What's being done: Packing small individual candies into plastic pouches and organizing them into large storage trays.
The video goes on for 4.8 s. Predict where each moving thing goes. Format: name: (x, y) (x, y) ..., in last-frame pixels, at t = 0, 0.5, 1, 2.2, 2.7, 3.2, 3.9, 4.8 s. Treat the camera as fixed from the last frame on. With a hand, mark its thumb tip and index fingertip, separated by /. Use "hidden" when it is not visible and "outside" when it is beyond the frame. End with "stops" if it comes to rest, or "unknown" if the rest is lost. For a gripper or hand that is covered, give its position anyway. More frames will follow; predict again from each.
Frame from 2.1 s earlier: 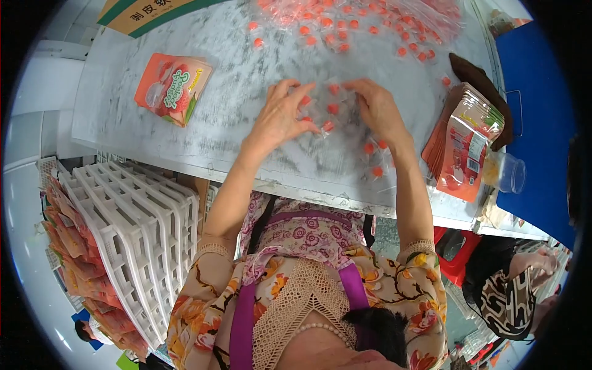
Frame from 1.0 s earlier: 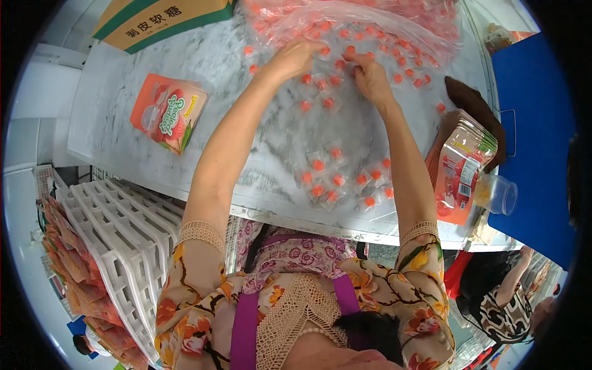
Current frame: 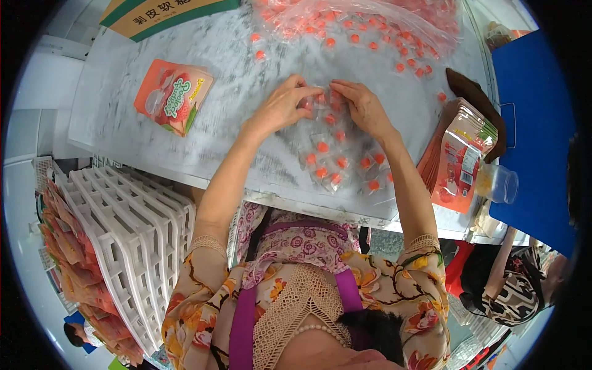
orange candy pouch: (173, 95) (173, 95) (169, 96) (179, 93) (303, 84) (278, 75) (268, 76) (240, 104)
large handful of wrapped red candies: (327, 158) (321, 139) (315, 148) (321, 139) (311, 143) hidden hidden (337, 139)
left hand: (309, 115)/(321, 91) (276, 113)/(276, 86) (192, 116)/(186, 111) (185, 109)/(185, 104) (285, 88)/(295, 80) (276, 99)/(286, 93) (255, 85)/(267, 78) (261, 121)/(271, 101)
right hand: (349, 98)/(333, 84) (348, 107)/(335, 96) (322, 117)/(310, 102) (306, 189)/(311, 152) (295, 157)/(330, 109) (287, 145)/(313, 109) (296, 133)/(308, 120) (326, 140)/(321, 138)

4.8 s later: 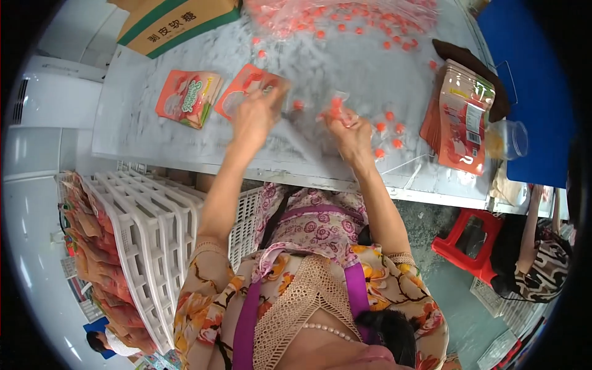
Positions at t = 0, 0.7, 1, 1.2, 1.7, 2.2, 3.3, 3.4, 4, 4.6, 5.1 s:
orange candy pouch: (250, 93) (265, 101) (257, 91) (245, 89) (262, 108) (266, 100) (277, 97) (273, 96) (254, 82) (324, 92) (349, 93)
large handful of wrapped red candies: (338, 112) (294, 121) (297, 113) (303, 115) (317, 122) (309, 88) (285, 66) (279, 67) hidden hidden hidden
small handful of wrapped red candies: (388, 134) (388, 134) (388, 134) (388, 134) (388, 134) (388, 134) (388, 134) (388, 134) (396, 120) (404, 106) (402, 42)
left hand: (270, 107)/(277, 89) (279, 108)/(293, 93) (288, 109)/(305, 93) (294, 114)/(310, 102) (308, 103)/(319, 94) (292, 85)/(302, 75) (277, 61)/(293, 54) (273, 60)/(291, 54) (241, 56)/(252, 43) (312, 64)/(323, 47) (351, 59)/(359, 51)
right hand: (328, 115)/(325, 115) (293, 129)/(300, 124) (300, 124)/(303, 124) (292, 123)/(293, 126) (319, 98)/(309, 103) (315, 86)/(301, 89) (293, 82)/(294, 72) (284, 76)/(288, 68) (349, 124)/(352, 109) (398, 101)/(401, 97) (392, 32)/(389, 29)

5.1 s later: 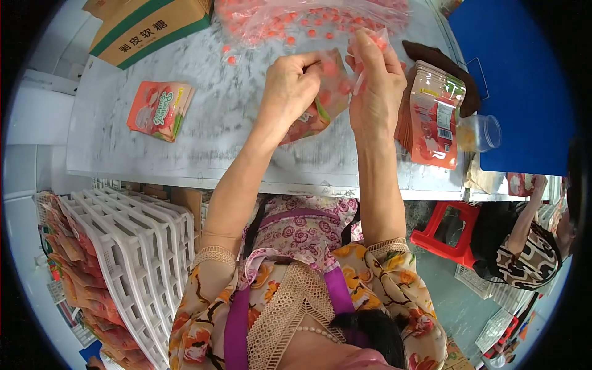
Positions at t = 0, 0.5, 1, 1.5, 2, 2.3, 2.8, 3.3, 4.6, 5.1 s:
orange candy pouch: (317, 98) (311, 93) (309, 88) (297, 91) (274, 111) (280, 127) (288, 139) (243, 137) (55, 126) (53, 192)
left hand: (318, 65)/(326, 56) (300, 56)/(306, 40) (269, 62)/(269, 52) (268, 81)/(274, 84) (262, 98)/(264, 89) (275, 108)/(277, 100) (288, 118)/(287, 109) (233, 120)/(230, 114) (67, 190)/(63, 187) (53, 215)/(50, 218)
right hand: (361, 38)/(357, 34) (353, 42)/(354, 22) (340, 94)/(344, 85) (312, 90)/(312, 85) (321, 86)/(322, 83) (304, 106)/(304, 83) (302, 114)/(315, 98) (257, 110)/(263, 92) (50, 108)/(57, 101) (60, 199)/(64, 193)

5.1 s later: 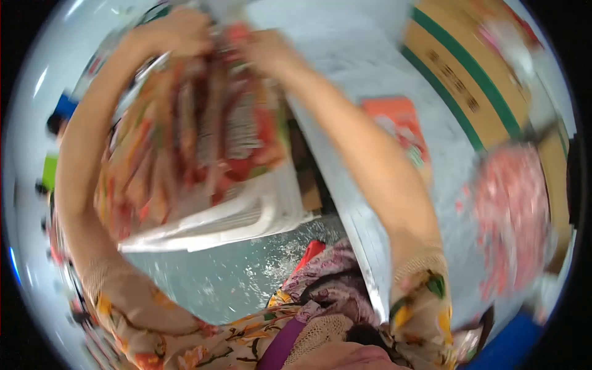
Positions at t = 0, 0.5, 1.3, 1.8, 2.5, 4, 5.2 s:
orange candy pouch: (231, 32) (212, 38) hidden hidden hidden hidden hidden
small handful of wrapped red candies: hidden hidden hidden (442, 276) (433, 282) (425, 323) (424, 324)
large handful of wrapped red candies: hidden hidden hidden (479, 273) (467, 307) (467, 307) (432, 267)
left hand: (200, 48)/(190, 42) (181, 55)/(178, 53) (424, 214)/(422, 212) (435, 256)/(447, 253) (412, 268)/(432, 259) (420, 306)/(440, 303) (414, 247)/(426, 239)
right hand: (230, 52)/(240, 52) (210, 68)/(218, 63) (502, 263)/(504, 262) (476, 270)/(473, 262) (432, 294)/(448, 287) (414, 333)/(434, 328) (450, 278)/(453, 264)

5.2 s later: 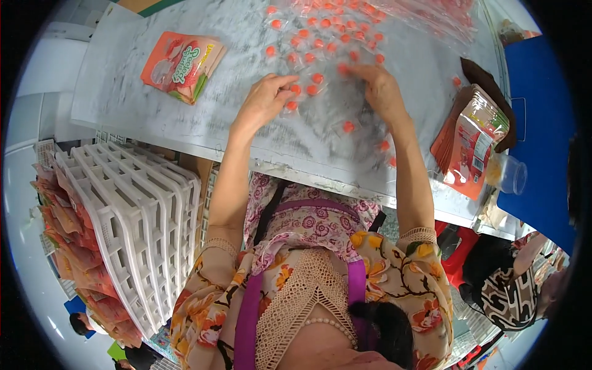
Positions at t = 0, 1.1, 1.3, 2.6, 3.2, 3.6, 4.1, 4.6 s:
orange candy pouch: (183, 66) (183, 66) (183, 66) (183, 61) (196, 63) (199, 61) (199, 61) (194, 57)
large handful of wrapped red candies: (303, 89) (340, 135) (340, 135) (340, 135) (332, 131) (336, 139) (320, 132) (330, 124)
left hand: (288, 96)/(293, 77) (287, 51)/(299, 32) (280, 73)/(293, 52) (203, 78)/(196, 62) (218, 89)/(207, 84) (345, 132)/(337, 102) (309, 101)/(313, 88) (224, 83)/(220, 67)
right hand: (372, 80)/(353, 64) (325, 62)/(314, 41) (326, 74)/(312, 55) (351, 68)/(346, 53) (333, 171)/(359, 120) (319, 157)/(338, 107) (318, 138)/(314, 115) (325, 128)/(321, 115)

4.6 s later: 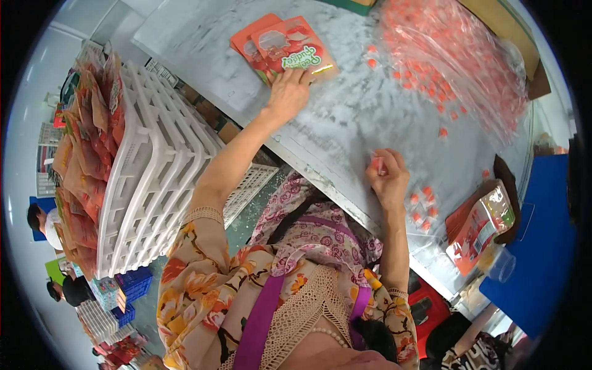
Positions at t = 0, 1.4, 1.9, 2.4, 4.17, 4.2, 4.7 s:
orange candy pouch: (294, 50) (331, 89) (322, 87) (321, 87) (371, 67) (368, 66) (356, 86)
large handful of wrapped red candies: (377, 166) (366, 145) (361, 132) (365, 117) (397, 117) (396, 117) (387, 125)
left hand: (305, 87)/(310, 71) (351, 130)/(345, 125) (351, 114)/(350, 111) (351, 107)/(346, 98) (388, 120)/(389, 118) (388, 119)/(390, 116) (373, 109)/(372, 107)
right hand: (374, 167)/(377, 154) (356, 146)/(351, 135) (355, 142)/(349, 131) (354, 126)/(352, 119) (386, 110)/(378, 104) (386, 110)/(378, 102) (388, 115)/(379, 102)

